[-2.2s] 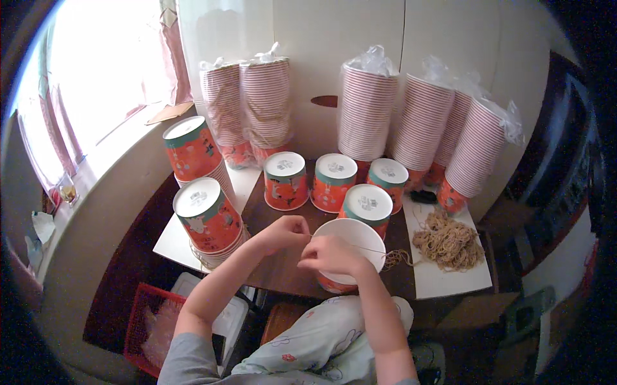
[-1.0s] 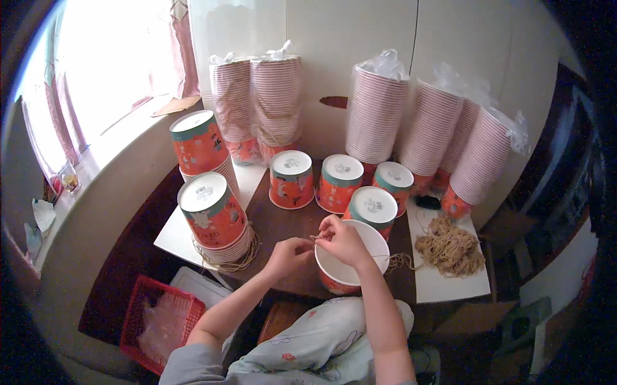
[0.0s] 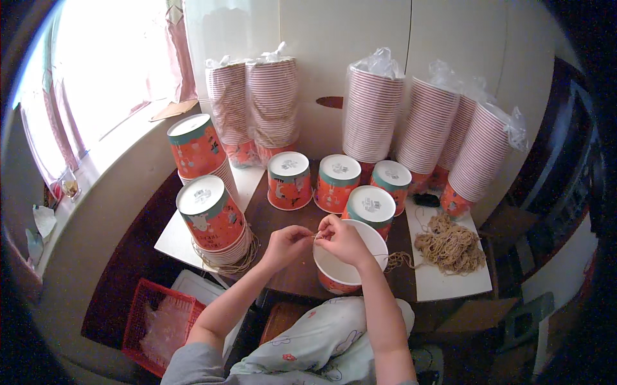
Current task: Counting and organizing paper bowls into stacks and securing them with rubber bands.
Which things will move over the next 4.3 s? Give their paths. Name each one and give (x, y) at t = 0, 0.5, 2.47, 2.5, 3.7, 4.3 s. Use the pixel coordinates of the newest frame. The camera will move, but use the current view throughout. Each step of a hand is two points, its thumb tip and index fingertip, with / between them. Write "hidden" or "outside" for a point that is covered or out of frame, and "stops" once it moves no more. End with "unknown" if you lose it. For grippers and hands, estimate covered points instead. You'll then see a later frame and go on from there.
right hand: (317, 240)/(323, 230) (319, 240)/(322, 234) (320, 245)/(322, 243) stops

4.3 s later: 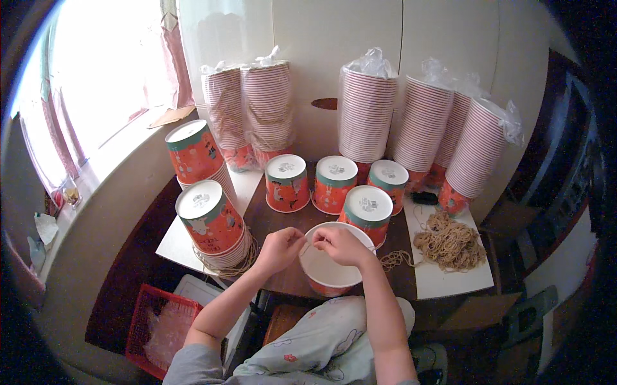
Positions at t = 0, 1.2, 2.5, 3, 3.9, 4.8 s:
orange and green paper bowl: (336, 260) (334, 260) (331, 258) (330, 258) (182, 167) (205, 213)
length of brown twine: (308, 242) (314, 238) (355, 233) (357, 241) (233, 215) (239, 267)
left hand: (304, 240)/(301, 238) (305, 246)/(302, 241) (290, 253)/(289, 254) (286, 239)/(289, 242) (163, 202)/(159, 206) (205, 222)/(196, 207)
right hand: (317, 244)/(317, 242) (317, 231)/(323, 218) (356, 212)/(360, 207) (353, 219)/(355, 213) (225, 264)/(221, 257) (245, 284)/(240, 279)

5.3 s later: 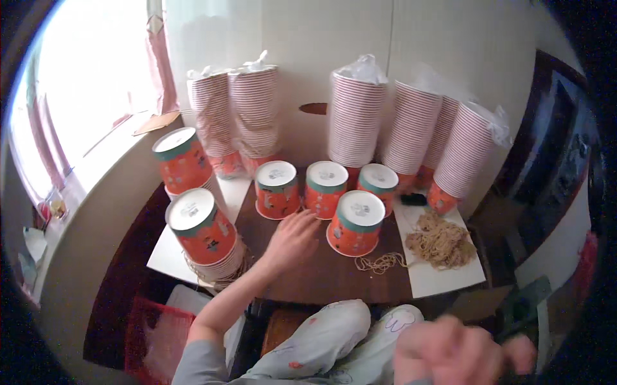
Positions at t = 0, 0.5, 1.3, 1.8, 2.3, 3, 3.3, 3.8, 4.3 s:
orange and green paper bowl: (356, 223) (341, 218) (333, 257) (321, 261) (331, 264) (340, 265) stops
length of brown twine: hidden hidden hidden (356, 265) (365, 266) (386, 229) (360, 253) (355, 255) (354, 254)
left hand: (306, 240)/(310, 221) (317, 220)/(316, 211) (291, 253)/(293, 248) (283, 251)/(282, 246) (293, 253)/(292, 249) (304, 254)/(303, 249) (297, 255)/(303, 252) stops
right hand: (427, 382)/(457, 372) (455, 282)/(459, 266) (360, 241)/(367, 240) (358, 259)/(358, 256) (360, 257)/(362, 255) (389, 208)/(389, 206) (318, 256)/(318, 253) (309, 255)/(310, 255) (308, 254)/(311, 254)

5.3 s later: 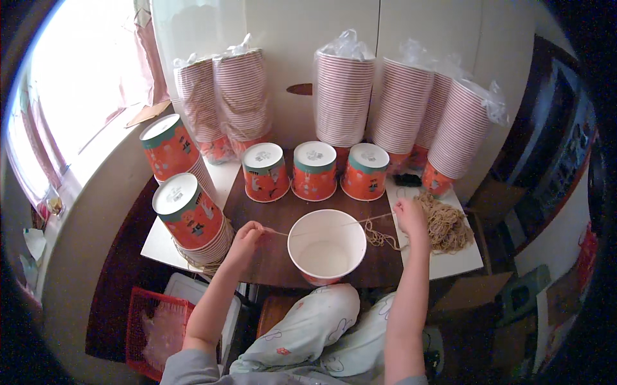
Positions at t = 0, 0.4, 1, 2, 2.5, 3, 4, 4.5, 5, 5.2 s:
length of brown twine: (328, 228) (297, 235) (298, 217) (289, 206) (301, 209) (322, 222) (308, 230) (312, 227) (313, 224) (307, 226)
left hand: (263, 229)/(265, 231) (268, 209)/(268, 212) (293, 212)/(297, 211) (277, 206)/(278, 201) (289, 207)/(291, 202) (271, 201)/(273, 197) (299, 213)/(299, 212) (304, 224)/(302, 221) stops
right hand: (396, 207)/(397, 208) (310, 242)/(306, 230) (303, 230)/(304, 217) (302, 224)/(303, 213) (298, 219)/(304, 204) (389, 183)/(386, 172) (315, 246)/(311, 233) (320, 236)/(316, 226) (316, 226)/(314, 214) (310, 228)/(314, 221)

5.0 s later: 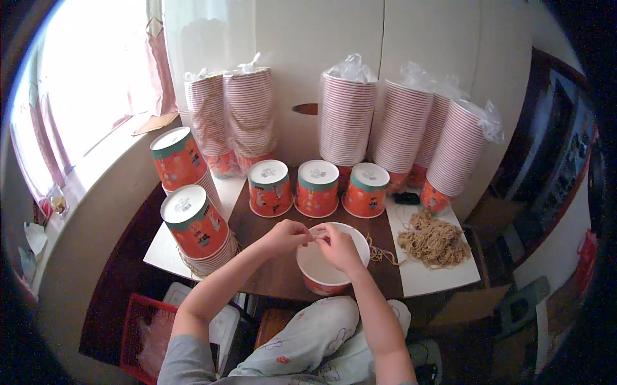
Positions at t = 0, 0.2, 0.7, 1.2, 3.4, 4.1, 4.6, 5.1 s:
length of brown twine: (314, 238) (308, 240) (304, 238) stops
left hand: (308, 239)/(308, 239) (305, 237)/(307, 239) (304, 242)/(301, 234) (290, 239)/(289, 236) (294, 241)/(294, 228) (295, 243)/(293, 233) (293, 242)/(292, 237) (297, 240)/(297, 240)
right hand: (317, 240)/(316, 228) (312, 242)/(315, 235) (304, 240)/(308, 231) (303, 241)/(306, 233) (300, 243)/(304, 237) (302, 240)/(302, 238) stops

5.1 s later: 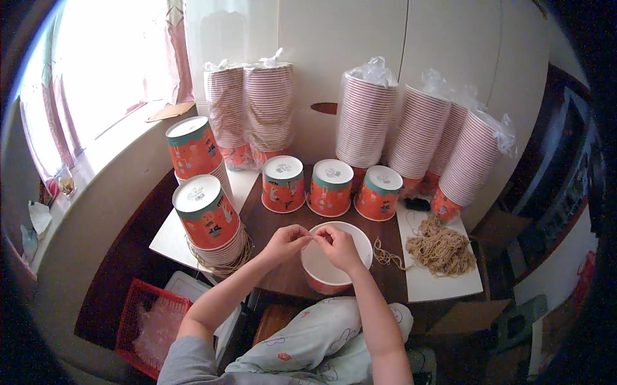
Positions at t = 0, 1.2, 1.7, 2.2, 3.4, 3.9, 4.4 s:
orange and green paper bowl: (335, 257) (335, 257) (335, 257) (325, 260) (317, 263) (318, 262) (336, 225)
length of brown twine: (311, 237) (309, 243) (286, 283) (274, 310) (278, 311) (321, 302) (369, 273)
left hand: (309, 238)/(309, 238) (305, 249)/(305, 242) (273, 278)/(275, 277) (284, 289)/(287, 291) (289, 282)/(291, 287) (310, 235)/(308, 221) (307, 226)/(306, 218)
right hand: (317, 237)/(318, 234) (312, 245)/(313, 238) (263, 313)/(259, 308) (255, 346)/(246, 339) (257, 379)/(253, 376) (408, 356)/(403, 358) (442, 264)/(437, 271)

